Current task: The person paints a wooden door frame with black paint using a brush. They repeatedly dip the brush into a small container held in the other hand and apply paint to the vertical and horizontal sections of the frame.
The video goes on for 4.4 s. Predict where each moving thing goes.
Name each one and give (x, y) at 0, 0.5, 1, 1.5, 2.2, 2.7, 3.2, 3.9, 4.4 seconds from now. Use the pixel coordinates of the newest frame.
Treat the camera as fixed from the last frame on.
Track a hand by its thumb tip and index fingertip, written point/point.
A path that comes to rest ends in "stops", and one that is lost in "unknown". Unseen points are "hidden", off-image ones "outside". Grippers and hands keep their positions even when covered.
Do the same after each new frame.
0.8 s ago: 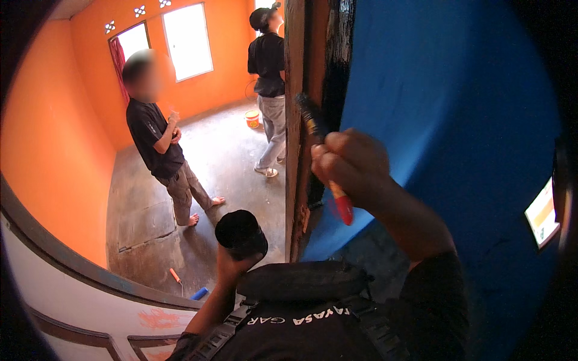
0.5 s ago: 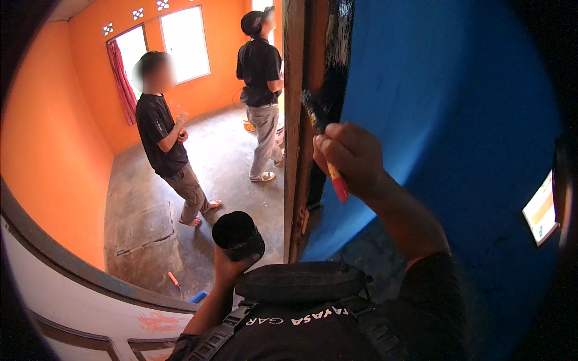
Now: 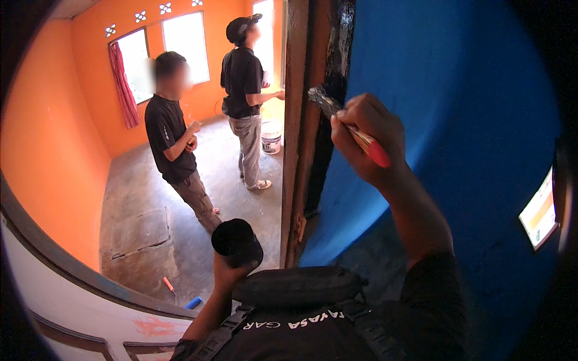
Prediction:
paintbrush with red-tipped handle: (349, 126) (335, 41) (272, 31) (240, 43) (207, 50) (171, 111) (156, 72) (203, 83) (253, 86)
small black paint container: (237, 243) (220, 227) (185, 229) (173, 240) (175, 234) (159, 231) (163, 224) (182, 207) (209, 200)
left hand: (257, 264)/(233, 233) (237, 247)/(216, 217) (199, 249)/(192, 223) (186, 258)/(176, 232) (185, 252)/(178, 227) (168, 249)/(160, 225) (170, 241)/(163, 217) (187, 224)/(182, 201) (213, 217)/(207, 193)
right hand: (338, 117)/(347, 117) (317, 34)/(329, 36) (267, 28)/(276, 25) (225, 38)/(236, 37) (199, 47)/(204, 50) (169, 107)/(169, 109) (153, 73)/(153, 73) (201, 80)/(200, 83) (248, 83)/(250, 85)

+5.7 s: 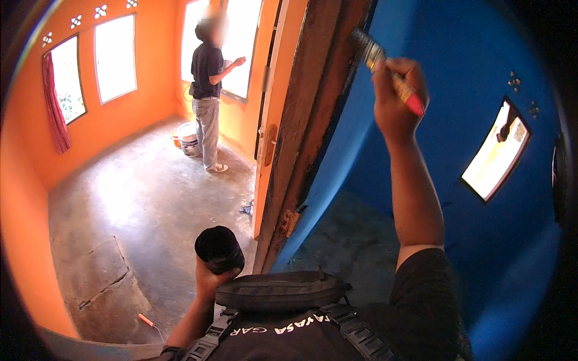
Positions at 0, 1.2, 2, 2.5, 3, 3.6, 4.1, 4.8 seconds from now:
paintbrush with red-tipped handle: (388, 71) (416, 95) (357, 173) (363, 160) (397, 154) (351, 205) (351, 195) (351, 151)
small black paint container: (219, 250) (263, 238) (276, 224) (280, 224) (304, 219) (327, 224) (324, 223) (324, 190)
left hand: (236, 271)/(212, 241) (290, 249)/(256, 228) (303, 238)/(275, 218) (306, 238)/(280, 219) (323, 237)/(292, 209) (344, 238)/(309, 205) (340, 239)/(304, 206) (343, 217)/(306, 184)
right hand: (377, 65)/(386, 70) (408, 87)/(414, 89) (349, 174)/(356, 171) (357, 164)/(368, 163) (396, 160)/(393, 148) (354, 211)/(350, 206) (353, 206)/(349, 198) (356, 136)/(350, 140)

